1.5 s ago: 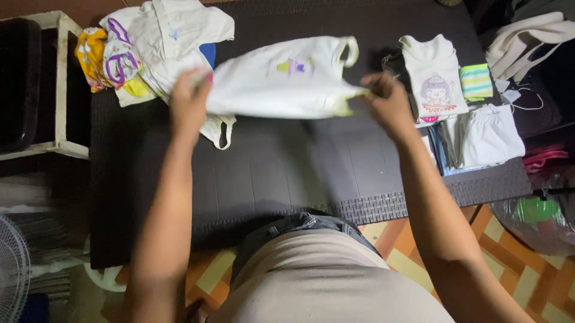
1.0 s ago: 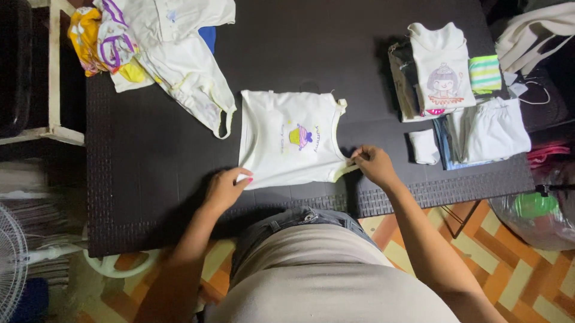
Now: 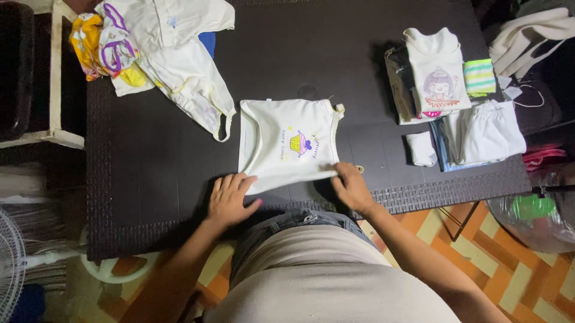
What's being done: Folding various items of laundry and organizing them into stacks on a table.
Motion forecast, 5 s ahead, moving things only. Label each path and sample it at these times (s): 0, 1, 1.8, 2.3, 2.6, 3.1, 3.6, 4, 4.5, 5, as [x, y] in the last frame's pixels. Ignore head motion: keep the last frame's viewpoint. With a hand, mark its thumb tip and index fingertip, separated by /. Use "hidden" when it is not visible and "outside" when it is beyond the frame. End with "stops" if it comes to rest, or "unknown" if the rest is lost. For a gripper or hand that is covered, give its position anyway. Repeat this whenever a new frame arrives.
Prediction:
white camisole with cupcake print: [289, 145] [293, 99] [330, 178] [298, 123] [292, 90] [302, 139] [305, 145] [299, 149] stops
left hand: [257, 200]/[254, 179] [243, 125]/[246, 121] [303, 136]/[305, 139] [269, 112]/[266, 111] [243, 80]/[245, 70] [253, 175]/[260, 172] [266, 171]/[258, 170] [262, 164]/[254, 166] [263, 166]/[252, 168] [264, 164]/[270, 147]
right hand: [336, 178]/[330, 169] [358, 103]/[360, 97] [316, 147]/[316, 130] [332, 114]/[328, 119] [339, 78]/[343, 72] [355, 170]/[350, 162] [345, 171]/[345, 173] [344, 149]/[349, 155] [319, 164]/[315, 145] [330, 151]/[337, 131]

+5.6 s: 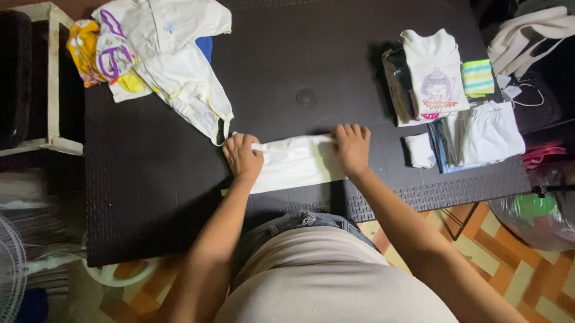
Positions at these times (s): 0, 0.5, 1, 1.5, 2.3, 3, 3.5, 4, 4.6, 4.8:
white camisole with cupcake print: [296, 162] [293, 167] [286, 171] [284, 169] [285, 169] [270, 171] [257, 175] [264, 164] [275, 163] [275, 162]
left hand: [255, 149]/[255, 141] [254, 173]/[260, 159] [272, 167]/[268, 164] [259, 175]/[246, 153] [261, 175]/[247, 153] [263, 173]/[266, 160] [244, 168]/[233, 153] [258, 167]/[257, 158] [267, 150]/[251, 136] [268, 136]/[256, 129]
right hand: [336, 141]/[337, 134] [340, 171]/[337, 162] [301, 171]/[300, 147] [325, 156]/[341, 138] [335, 132]/[347, 137] [291, 146]/[291, 147] [269, 175]/[269, 150] [276, 162]/[282, 157] [292, 184]/[293, 178] [290, 178]/[303, 174]

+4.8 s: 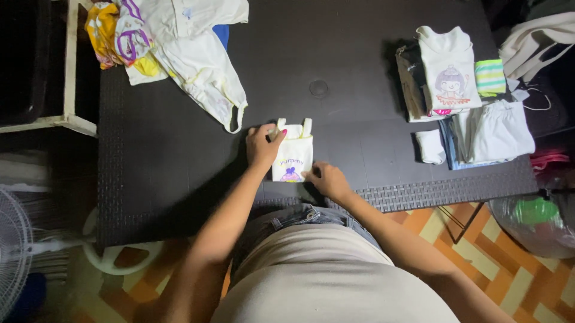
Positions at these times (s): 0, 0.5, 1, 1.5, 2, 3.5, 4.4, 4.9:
white camisole with cupcake print: [293, 155] [294, 158] [299, 157] [344, 159] [471, 65] [460, 68] stops
white camisole with colorful floral pattern: [206, 74] [206, 74] [206, 74] [206, 74] [206, 74] [201, 82] [275, 117] [326, 94]
left hand: [284, 131]/[272, 124] [276, 139]/[262, 123] [288, 160]/[269, 141] [329, 159]/[328, 143] [448, 64]/[445, 54] [252, 133]/[241, 125] [271, 123]/[262, 118] [290, 96]/[285, 92]
right hand: [304, 174]/[317, 171] [305, 164]/[315, 145] [315, 160]/[331, 143] [352, 152]/[342, 151] [489, 57]/[484, 51] [372, 109]/[377, 89] [324, 152]/[324, 139] [401, 101]/[395, 99]

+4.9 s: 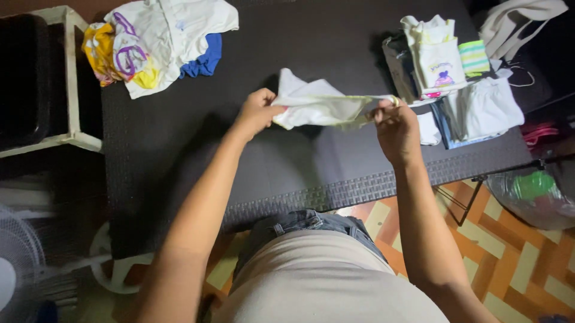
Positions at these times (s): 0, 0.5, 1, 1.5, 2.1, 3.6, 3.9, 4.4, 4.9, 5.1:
white camisole with colorful floral pattern: [319, 103] [330, 105] [354, 98] [350, 101] [350, 119] [314, 133] [322, 133] [326, 130] [325, 134] [328, 141]
left hand: [284, 108]/[279, 105] [292, 120]/[280, 113] [328, 141]/[308, 119] [285, 119]/[283, 122] [317, 121]/[315, 120] [308, 169]/[284, 139] [317, 182]/[304, 151] [277, 161]/[278, 150] [294, 171]/[280, 160] [302, 164]/[298, 166]
right hand: [392, 108]/[385, 106] [357, 117]/[362, 99] [356, 126]/[352, 112] [368, 121]/[366, 112] [385, 125]/[375, 118] [351, 160]/[361, 154] [375, 138]/[381, 141] [391, 120]/[395, 127] [395, 110]/[397, 99] [389, 108]/[389, 98]

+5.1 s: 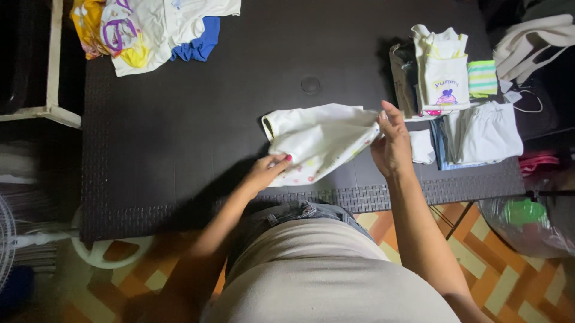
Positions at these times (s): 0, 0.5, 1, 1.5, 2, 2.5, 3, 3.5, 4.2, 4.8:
white camisole with colorful floral pattern: [320, 141] [340, 154] [310, 134] [285, 74] [291, 101] [291, 128] [290, 138] [296, 134] [293, 144] [289, 151]
left hand: [289, 161]/[286, 163] [305, 191]/[310, 192] [256, 115]/[261, 124] [241, 45]/[234, 39] [251, 134]/[245, 114] [256, 163]/[248, 157] [250, 161]/[243, 163] [283, 163]/[293, 143] [255, 137]/[248, 129] [241, 158]/[241, 161]
right hand: [383, 115]/[385, 104] [370, 97]/[369, 76] [367, 79]/[368, 62] [335, 54]/[344, 49] [351, 132]/[349, 122] [344, 141]/[338, 145] [333, 141]/[340, 142] [293, 168]/[288, 148] [327, 112]/[326, 103] [344, 148]/[341, 140]

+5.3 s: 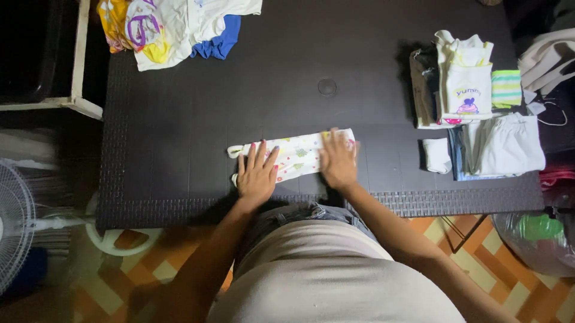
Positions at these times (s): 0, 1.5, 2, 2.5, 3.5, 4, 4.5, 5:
white camisole with colorful floral pattern: [296, 155] [293, 157] [293, 157] [311, 146] [308, 153] [306, 154] [312, 153] [336, 154]
left hand: [277, 169]/[276, 148] [285, 148]/[281, 142] [284, 164]/[282, 162] [292, 131]/[305, 135] [290, 137]/[291, 135] [294, 180]/[283, 158] [295, 160]/[277, 144] [321, 146]/[325, 145]
right hand: [319, 151]/[324, 131] [307, 159]/[305, 138] [304, 162]/[315, 161] [319, 179]/[302, 168] [325, 134]/[320, 133] [295, 159]/[290, 139] [344, 148]/[353, 139] [348, 156]/[345, 151]

